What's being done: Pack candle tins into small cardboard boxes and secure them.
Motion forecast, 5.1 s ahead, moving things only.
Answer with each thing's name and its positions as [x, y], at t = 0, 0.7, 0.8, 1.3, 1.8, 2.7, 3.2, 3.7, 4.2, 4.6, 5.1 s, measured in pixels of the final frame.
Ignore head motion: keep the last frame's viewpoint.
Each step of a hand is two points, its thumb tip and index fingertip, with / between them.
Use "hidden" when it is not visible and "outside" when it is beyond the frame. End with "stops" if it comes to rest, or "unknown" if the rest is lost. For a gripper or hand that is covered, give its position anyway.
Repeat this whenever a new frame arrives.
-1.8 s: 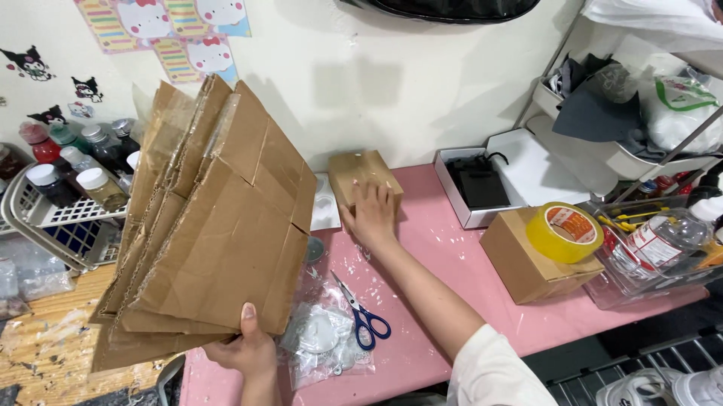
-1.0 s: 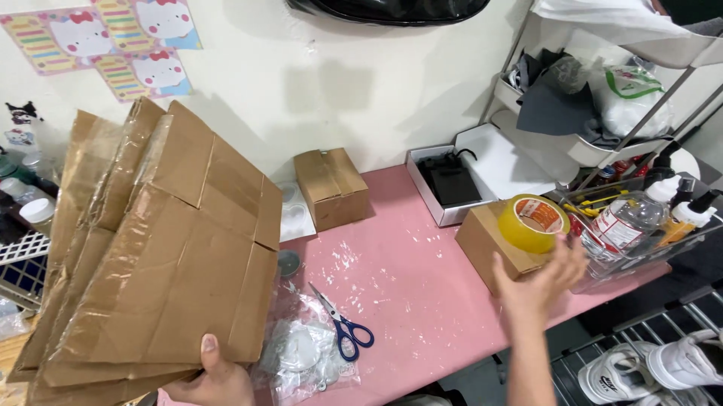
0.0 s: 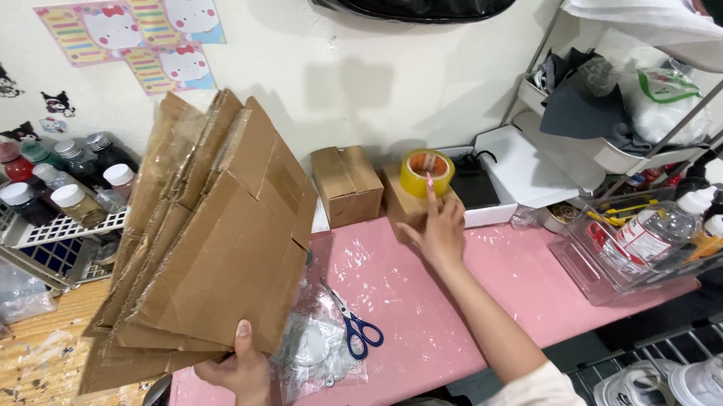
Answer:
small taped cardboard box: [418, 201] [388, 182] [406, 174] stops
yellow tape roll: [427, 173] [397, 151] [396, 151] [477, 197] [555, 273] stops
stack of flattened cardboard boxes: [209, 237] [238, 233] [245, 232] [269, 235] [404, 280] [443, 266] [467, 258] [513, 154] [487, 167] [506, 182] [506, 182]
foldable brown cardboard box: hidden hidden hidden hidden hidden [429, 268] [318, 228] [298, 238] [306, 241] [333, 249] [451, 247]
left hand: [240, 323]/[208, 321] [260, 317]/[234, 310] [265, 318]/[238, 308] [270, 317]/[243, 306] [348, 320]/[348, 304] [349, 300]/[354, 290] [269, 312]/[283, 306] [251, 326]/[259, 312] [254, 321]/[266, 310] [281, 308]/[290, 298] [428, 332]/[377, 267]
right hand: [399, 229]/[433, 182] [395, 173]/[402, 143] [401, 168]/[401, 152] [484, 230]/[489, 216] [522, 310]/[546, 282] [485, 320]/[467, 301] [466, 299]/[465, 282] [543, 163]/[559, 121] [512, 149]/[524, 112] [446, 261]/[421, 285] [467, 310]/[468, 291]

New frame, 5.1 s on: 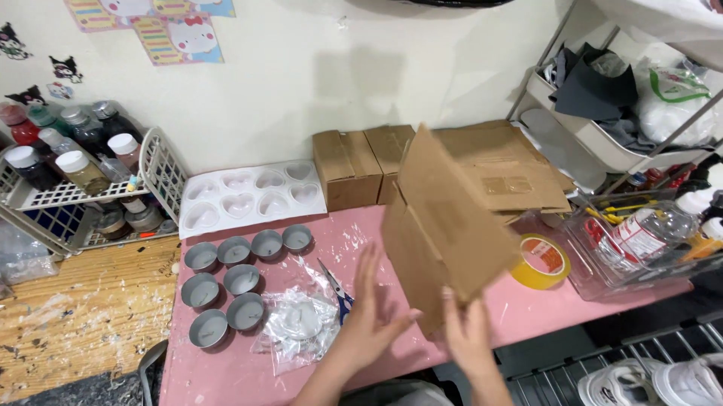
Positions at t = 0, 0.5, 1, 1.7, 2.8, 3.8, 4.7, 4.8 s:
foldable brown cardboard box: [443, 231] [414, 220] [421, 219] [423, 239] [458, 290] [433, 251] [441, 256] [439, 257]
left hand: [413, 311]/[367, 246] [408, 284]/[402, 244] [419, 293]/[408, 250] [382, 286]/[383, 268] [465, 402]/[450, 332] [414, 261]/[369, 248] [403, 267]/[415, 217] [410, 270]/[423, 225]
right hand: [454, 293]/[456, 275] [415, 304]/[427, 257] [428, 281]/[420, 288] [440, 279]/[439, 278] [494, 259]/[499, 220] [499, 265]/[494, 205] [440, 238]/[436, 204] [453, 238]/[444, 206]

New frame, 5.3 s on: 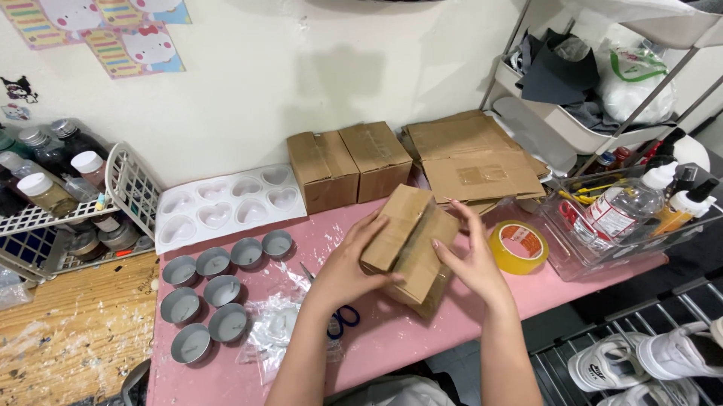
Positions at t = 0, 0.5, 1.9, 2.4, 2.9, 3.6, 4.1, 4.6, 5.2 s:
foldable brown cardboard box: [411, 248] [400, 265] [387, 267] [385, 267] [388, 265] [388, 265] [388, 266] [394, 270] [388, 237]
left hand: [399, 279]/[389, 219] [384, 260]/[364, 218] [384, 280]/[383, 257] [390, 280]/[384, 256] [393, 277]/[386, 257] [382, 284]/[360, 249] [381, 283]/[355, 246] [382, 284]/[370, 249] [337, 262]/[330, 234]
right hand: [435, 247]/[452, 204] [417, 255]/[442, 220] [402, 262]/[400, 244] [411, 266]/[408, 252] [422, 253]/[419, 245] [401, 263]/[395, 251] [399, 260]/[393, 252] [448, 246]/[443, 244] [435, 296]/[460, 258]

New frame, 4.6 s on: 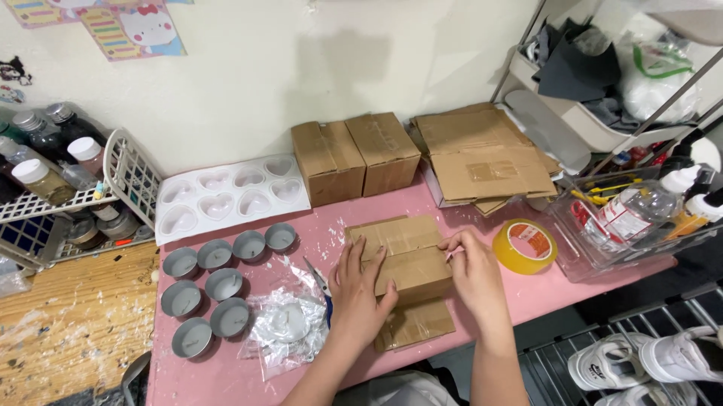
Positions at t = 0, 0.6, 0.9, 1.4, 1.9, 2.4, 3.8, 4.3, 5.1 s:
foldable brown cardboard box: [403, 271] [399, 237] [392, 237] [411, 251] [425, 254] [427, 253] [408, 254] [411, 255] [390, 246]
left hand: [391, 286]/[380, 249] [345, 262]/[338, 232] [343, 259]/[323, 239] [391, 297]/[394, 303] [428, 305]/[407, 259] [407, 306]/[376, 229] [398, 301]/[378, 216] [401, 303]/[380, 218] [385, 296]/[373, 277]
right hand: [460, 248]/[455, 245] [446, 300]/[475, 262] [438, 297]/[441, 277] [414, 265]/[425, 214] [456, 227]/[448, 198] [447, 230]/[456, 179] [399, 253]/[409, 230] [395, 262]/[404, 264] [285, 255]/[279, 221]

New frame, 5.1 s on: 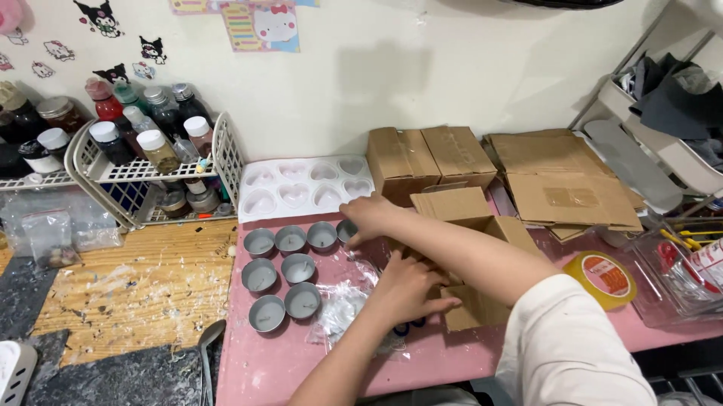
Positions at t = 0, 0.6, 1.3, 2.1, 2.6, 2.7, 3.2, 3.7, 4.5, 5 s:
foldable brown cardboard box: [469, 257] [466, 258] [475, 257] [468, 253] [469, 245] [467, 243] [470, 243] [468, 239] stops
gray candle tin: [348, 231] [448, 216] [435, 257] [439, 251] stops
clear plastic bag with white contents: hidden hidden hidden [383, 315] [397, 315] [418, 324] [501, 227] [476, 231] [458, 248] [455, 243]
left hand: [458, 306]/[446, 285] [453, 300]/[431, 242] [449, 292]/[431, 242] [410, 269]/[419, 253] [411, 270]/[419, 252] [410, 271]/[420, 252] [415, 277]/[437, 265] stops
right hand: [352, 249]/[350, 216] [441, 237]/[445, 197] [443, 268]/[442, 237] [377, 318]/[396, 304] [407, 324]/[410, 318] [431, 335]/[435, 328] [512, 223]/[519, 207] [484, 225]/[480, 218] [463, 265]/[460, 257] [454, 266]/[467, 251]

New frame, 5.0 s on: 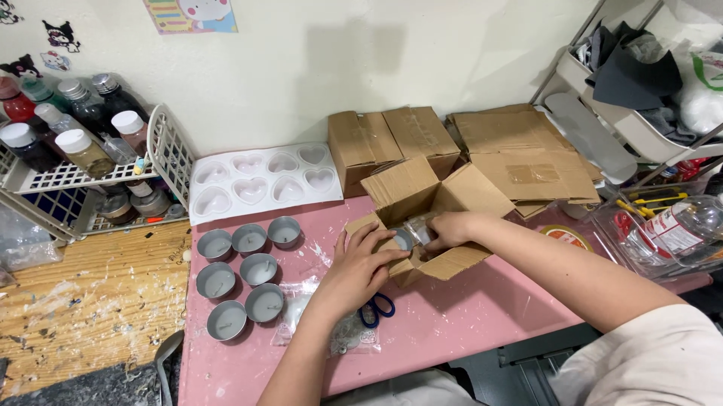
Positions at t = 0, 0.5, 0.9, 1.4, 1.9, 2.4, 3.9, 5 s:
foldable brown cardboard box: [430, 223] [436, 237] [432, 247] [432, 236] [429, 231] [431, 232] [431, 233] [438, 236]
clear plastic bag with white contents: [420, 232] [432, 253] [432, 253] [432, 253] [432, 253] [432, 253] hidden hidden
small clear plastic bag: hidden hidden hidden [350, 329] [347, 329] [354, 327] [429, 248] [438, 247]
left hand: [384, 270]/[403, 255] [385, 269]/[395, 258] [377, 260]/[381, 245] [372, 258]/[378, 243] [372, 259]/[378, 243] [371, 258]/[377, 243] [373, 261]/[378, 246] [373, 244]/[343, 199]
right hand: [425, 253]/[436, 237] [490, 226]/[498, 181] [493, 293]/[505, 288] [351, 343]/[347, 300] [352, 345]/[345, 309] [370, 332]/[360, 316] [442, 251]/[429, 244] [514, 218]/[501, 207]

